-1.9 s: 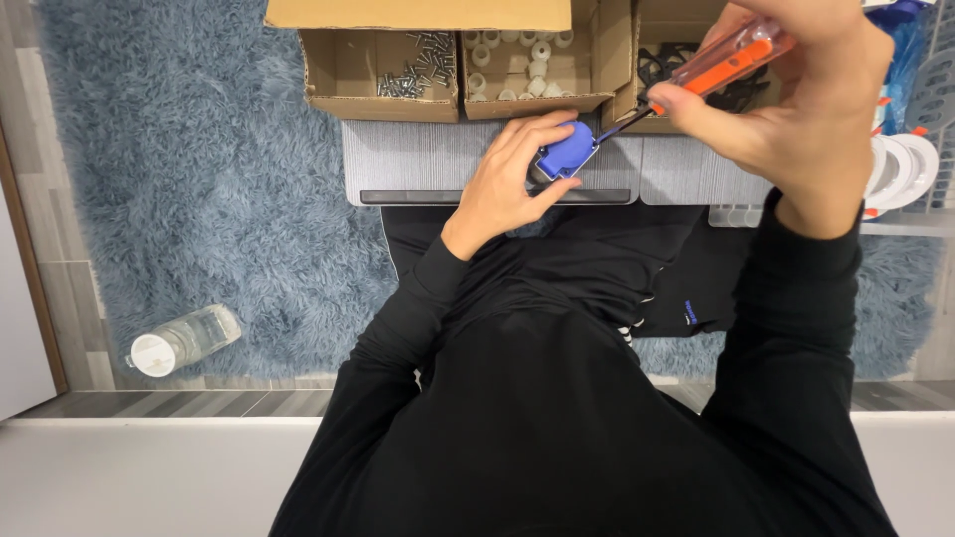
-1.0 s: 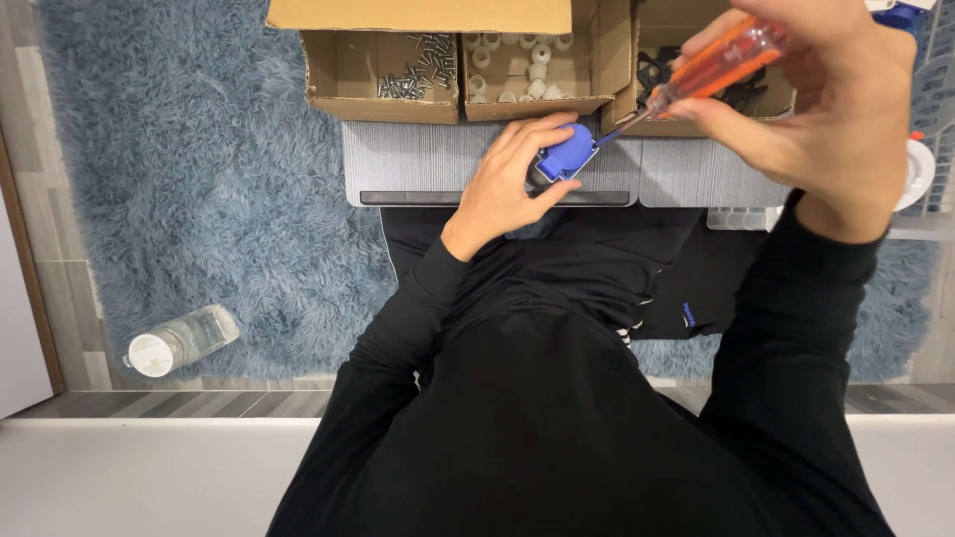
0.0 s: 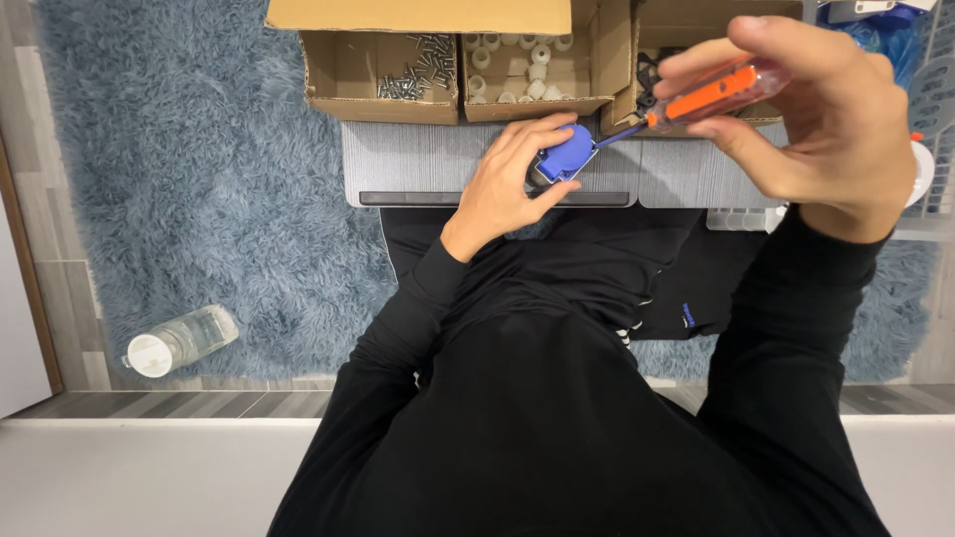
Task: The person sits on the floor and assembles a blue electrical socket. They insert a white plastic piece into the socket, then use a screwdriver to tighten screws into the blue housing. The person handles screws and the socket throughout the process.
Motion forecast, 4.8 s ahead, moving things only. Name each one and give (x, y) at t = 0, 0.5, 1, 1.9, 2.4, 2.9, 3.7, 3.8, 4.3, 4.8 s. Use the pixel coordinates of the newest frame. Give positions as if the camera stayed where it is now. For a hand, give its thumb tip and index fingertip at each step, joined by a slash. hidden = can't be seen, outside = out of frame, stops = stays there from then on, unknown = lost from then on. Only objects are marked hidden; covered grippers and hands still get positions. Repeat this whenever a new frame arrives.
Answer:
blue and white electrical socket: (566, 155) (566, 155) (565, 156) (564, 155) (564, 157) (564, 158) (558, 165) (552, 168) (549, 173) (563, 159)
orange-handled screwdriver: (677, 109) (684, 108) (684, 106) (682, 101) (680, 99) (681, 97) (522, 84) (498, 76) (462, 61) (538, 82)
right hand: (689, 120)/(736, 25) (643, 103)/(748, 23) (710, 111)/(743, 18) (687, 102)/(729, 26) (650, 102)/(731, 20) (672, 76)/(741, 6) (552, 104)/(575, 79) (517, 96)/(531, 74) (470, 77)/(480, 59) (583, 100)/(619, 84)

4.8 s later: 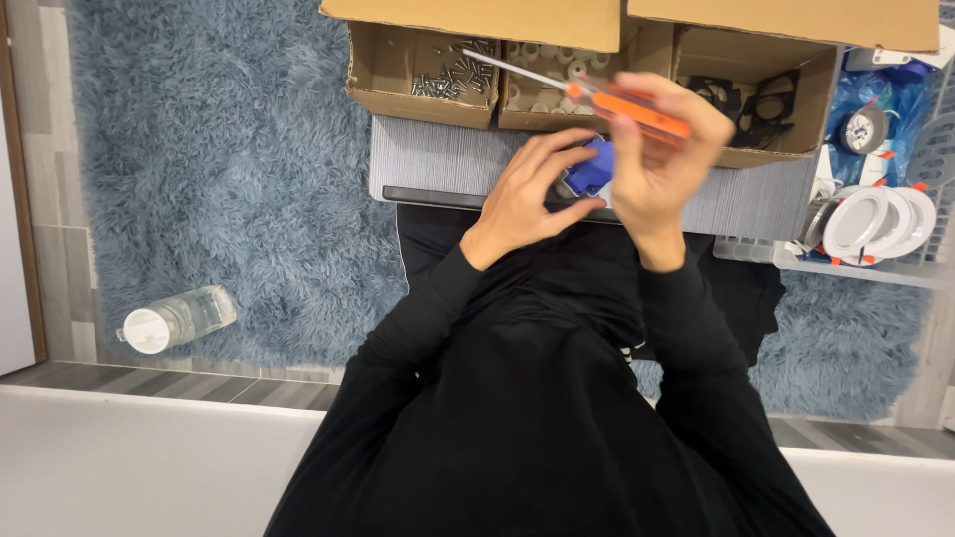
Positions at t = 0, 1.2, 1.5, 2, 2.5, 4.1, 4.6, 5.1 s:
orange-handled screwdriver: (582, 92) (672, 189) (671, 190) (695, 194) (732, 198) (703, 123) stops
small silver screw: (466, 52) (519, 161) (523, 170) (544, 192) (596, 220) (630, 167) stops
left hand: (602, 201)/(593, 150) (518, 169)/(518, 156) (518, 179)/(518, 169) (539, 196)/(541, 196) (582, 198)/(603, 192) (607, 199)/(606, 157) stops
right hand: (624, 114)/(663, 102) (742, 201)/(774, 194) (740, 198)/(771, 189) (754, 195)/(831, 155) (779, 191)/(880, 146) (676, 124)/(737, 108) (714, 142)/(751, 81) unknown

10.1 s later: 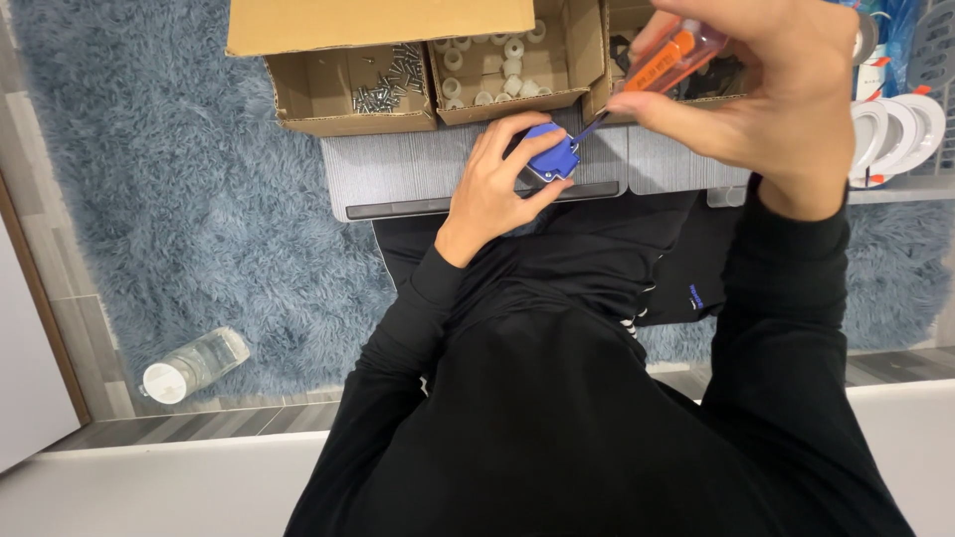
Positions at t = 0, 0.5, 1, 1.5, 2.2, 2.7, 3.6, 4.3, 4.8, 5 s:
orange-handled screwdriver: (637, 85) (632, 96) (634, 87) (638, 97) (634, 98) (617, 128) (772, 156) (675, 151) (665, 137) (663, 137)
left hand: (570, 179)/(559, 133) (571, 178)/(559, 132) (571, 178)/(560, 133) (570, 179)/(559, 133) (572, 178)/(559, 134) (570, 175)/(559, 134) (572, 181)/(549, 117) (570, 175)/(532, 117) stops
right hand: (596, 90)/(646, 30) (640, 109)/outside (596, 77)/(669, 5) (656, 102)/(667, 9) (615, 140)/(667, 14) (581, 170)/(651, 67) (857, 158)/(905, 145) (709, 161)/(742, 135) (680, 150)/(708, 134) (675, 151)/(709, 132)

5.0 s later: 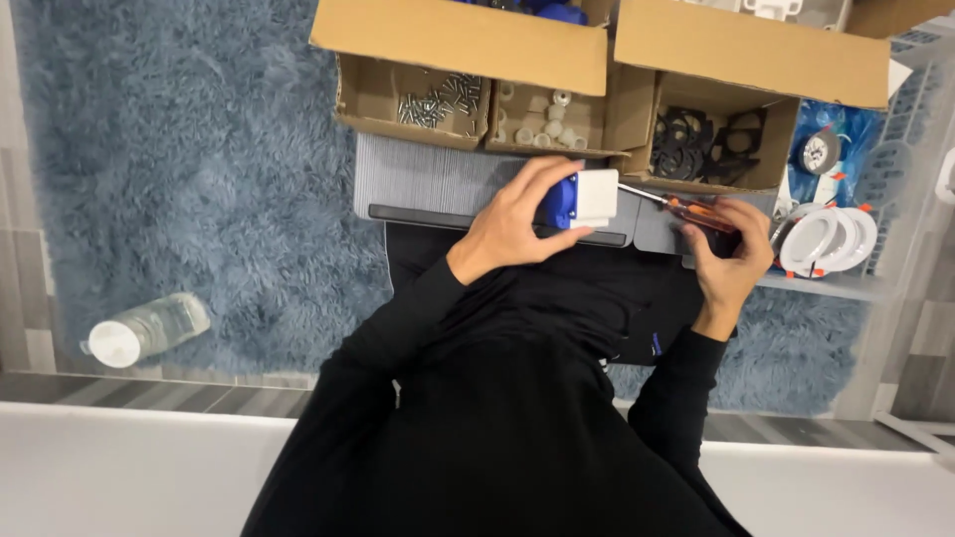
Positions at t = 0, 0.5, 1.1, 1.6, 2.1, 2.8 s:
blue and white electrical socket: (580, 200) (584, 205) (565, 203) stops
left hand: (586, 231)/(578, 166) (580, 242)/(583, 188) (565, 234)/(571, 172) (562, 224)/(563, 160) (571, 245)/(567, 166) (570, 231)/(566, 163)
right hand: (682, 220)/(713, 211) (616, 224)/(626, 166) (581, 236)/(600, 164) (563, 236)/(592, 184) (578, 218)/(596, 166) (575, 224)/(594, 173)

